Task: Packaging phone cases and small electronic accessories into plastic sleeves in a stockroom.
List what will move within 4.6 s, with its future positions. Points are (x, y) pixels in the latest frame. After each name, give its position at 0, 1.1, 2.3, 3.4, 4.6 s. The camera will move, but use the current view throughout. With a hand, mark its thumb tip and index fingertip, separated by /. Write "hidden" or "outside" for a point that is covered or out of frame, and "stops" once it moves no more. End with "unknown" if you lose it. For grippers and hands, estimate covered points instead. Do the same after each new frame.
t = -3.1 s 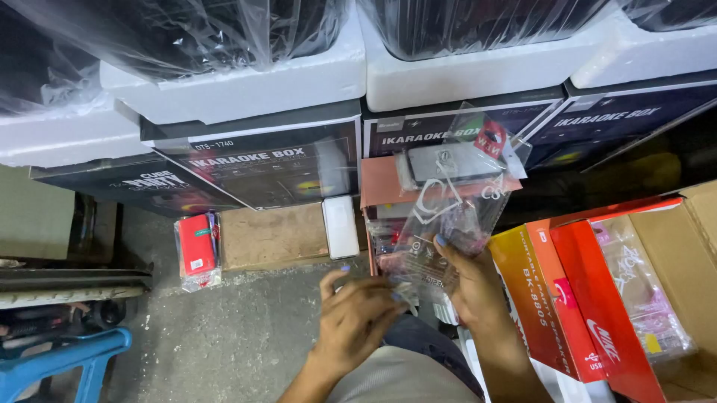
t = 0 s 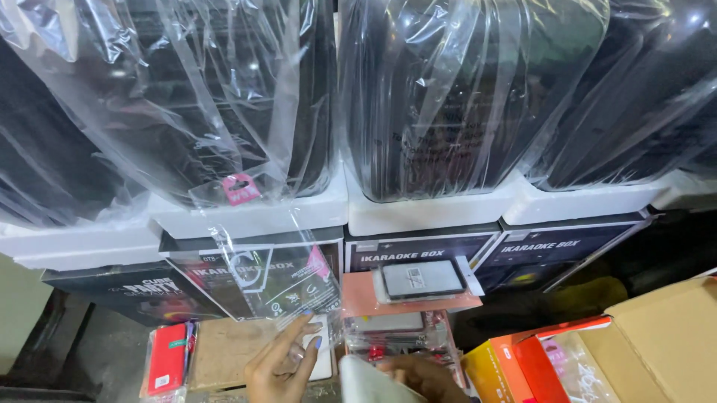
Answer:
clear plastic sleeve with pink tab: (267, 255) (306, 281) (272, 291) (281, 296) (323, 225)
translucent white phone case: (375, 386) (369, 388) (376, 387) (363, 366) (381, 360)
left hand: (313, 345)/(304, 315) (330, 354)/(325, 342) (332, 359)/(332, 344) (332, 350)/(330, 340) (357, 337)/(357, 328)
right hand: (406, 395)/(385, 365) (400, 386)/(393, 361) (408, 383)/(400, 355) (387, 366)/(390, 339) (402, 369)/(413, 338)

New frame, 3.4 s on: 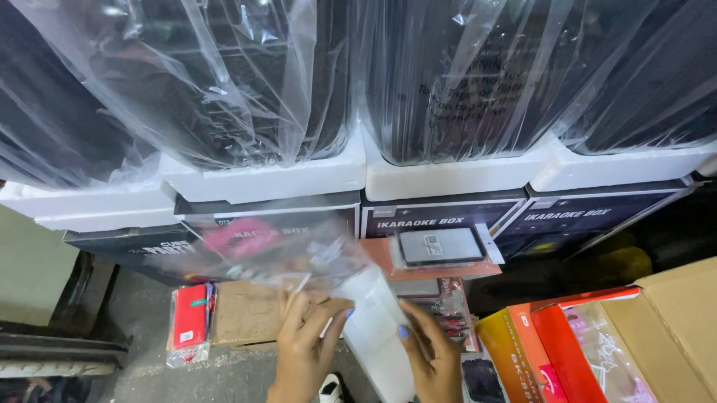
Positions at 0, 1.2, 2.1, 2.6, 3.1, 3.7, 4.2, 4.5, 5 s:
clear plastic sleeve with pink tab: (294, 260) (336, 186) (353, 196) (222, 286) (315, 257) (345, 261) (324, 285) (342, 281) (364, 283)
translucent white phone case: (379, 330) (397, 325) (413, 336) (368, 369) (375, 348) (383, 330) (350, 325) (357, 310) (370, 301)
left hand: (346, 314)/(345, 304) (374, 302)/(374, 293) (388, 355)/(383, 341) (279, 386)/(308, 246) (335, 341)/(366, 266) (357, 347)/(388, 307) (298, 284)/(328, 246) (320, 297)/(362, 262) (347, 324)/(384, 304)
right hand: (401, 330)/(404, 304) (416, 333)/(428, 303) (426, 339)/(436, 301) (394, 368)/(402, 309) (399, 346)/(426, 298) (404, 335)/(431, 299) (379, 399)/(391, 333) (378, 376)/(398, 326) (380, 375)/(407, 317)

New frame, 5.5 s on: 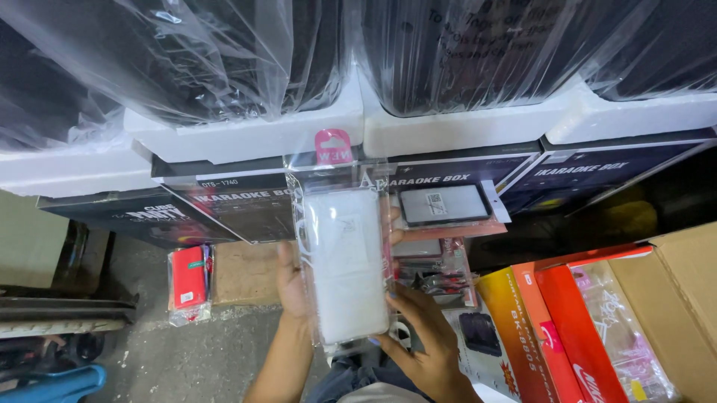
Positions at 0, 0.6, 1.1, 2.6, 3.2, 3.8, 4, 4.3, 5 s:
clear plastic sleeve with pink tab: (342, 241) (371, 230) (390, 230) (386, 224) (397, 287) (399, 283) (404, 282) (408, 250) (423, 235)
translucent white phone case: (348, 265) (373, 247) (388, 255) (388, 231) (399, 285) (399, 283) (404, 282) (409, 255) (422, 245)
left hand: (273, 242)/(342, 221) (359, 280)/(370, 241) (388, 300)/(383, 252) (368, 310)/(378, 269) (378, 321)/(380, 275) (373, 292)/(376, 288) (382, 308)/(390, 296) (374, 291)/(381, 284) (392, 319)/(377, 302)
right hand: (375, 337)/(392, 293) (402, 319)/(418, 293) (392, 328)/(435, 268) (418, 353)/(419, 280) (431, 295)/(431, 283) (434, 285)/(431, 280) (449, 285)/(444, 277) (442, 294)/(439, 292) (438, 323)/(448, 317)

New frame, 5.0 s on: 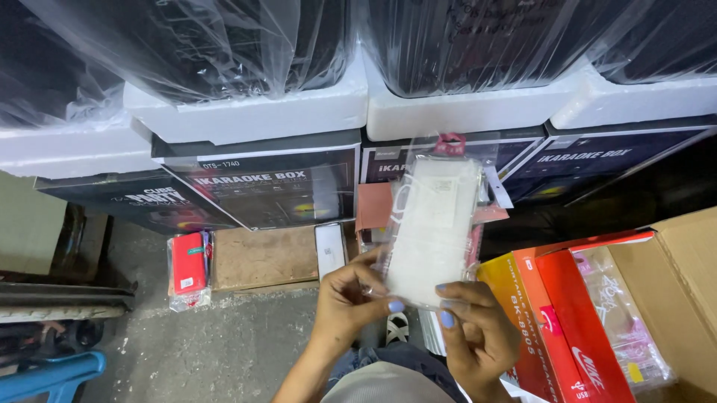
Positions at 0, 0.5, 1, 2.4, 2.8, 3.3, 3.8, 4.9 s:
clear plastic sleeve with pink tab: (432, 222) (421, 203) (402, 198) (443, 205) (482, 214) (452, 232) (472, 217) (450, 189)
translucent white phone case: (431, 232) (420, 219) (405, 224) (441, 227) (468, 239) (445, 245) (464, 217) (443, 189)
clear plastic sleeve with pink tab and yellow sticker: (622, 313) (622, 313) (622, 313) (622, 313) (622, 313) (622, 313) (622, 313) (667, 310)
left hand: (399, 305)/(384, 287) (395, 306)/(379, 303) (395, 302)/(367, 321) (409, 300)/(390, 306) (413, 293)/(378, 257) (395, 272)/(399, 271) (418, 222)/(408, 192) (439, 204)/(424, 173)
right hand: (446, 309)/(457, 303) (445, 306)/(463, 305) (452, 307)/(471, 310) (439, 297)/(443, 268) (451, 301)/(456, 277) (443, 297)/(444, 266) (467, 280)/(470, 250) (709, 371)/outside

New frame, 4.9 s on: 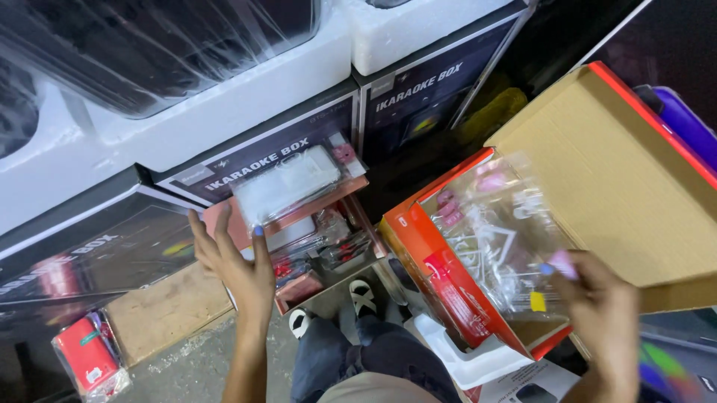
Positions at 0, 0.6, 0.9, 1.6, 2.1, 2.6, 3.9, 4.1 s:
clear plastic sleeve with pink tab and yellow sticker: (510, 235) (403, 208) (323, 239) (259, 260) (254, 257) (255, 275) (49, 388) (44, 397)
left hand: (260, 230)/(224, 208) (320, 348)/(293, 312) (263, 369)/(231, 347) (175, 377)/(149, 382) (217, 373)/(186, 361) (214, 368)/(202, 358) outside outside
right hand: (555, 278)/(558, 257) (400, 274)/(407, 260) (321, 306)/(322, 281) (246, 333)/(242, 312) (234, 337)/(228, 326) (219, 351)/(221, 336) (216, 310)/(226, 290) (216, 311)/(231, 275)

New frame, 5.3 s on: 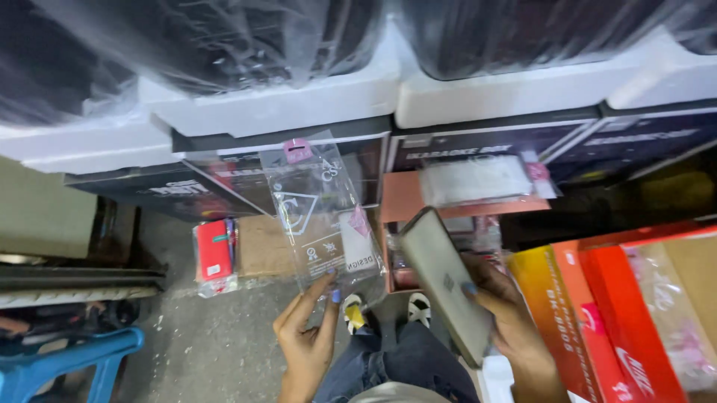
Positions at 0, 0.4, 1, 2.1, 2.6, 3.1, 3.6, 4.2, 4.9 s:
clear plastic sleeve with pink tab and yellow sticker: (319, 213) (360, 208) (410, 191) (404, 180) (381, 162) (364, 145) (348, 152) (323, 188) (346, 190)
dark-edged clear phone case with QR label: (448, 285) (470, 367) (503, 344) (482, 318) (448, 303) (441, 292) (433, 292) (424, 313) (415, 306)
left hand: (333, 297)/(327, 273) (387, 293)/(392, 272) (422, 298)/(433, 281) (418, 283)/(395, 245) (384, 281)/(355, 251) (376, 266)/(377, 256) (367, 289)/(314, 232) (370, 277)/(410, 220) (381, 300)/(403, 261)
right hand: (468, 292)/(456, 261) (484, 357)/(456, 330) (515, 336)/(500, 311) (493, 317)/(488, 296) (465, 309)/(465, 287) (455, 294)/(454, 274) (453, 298)/(462, 276) (436, 306)/(456, 279) (439, 301)/(460, 286)

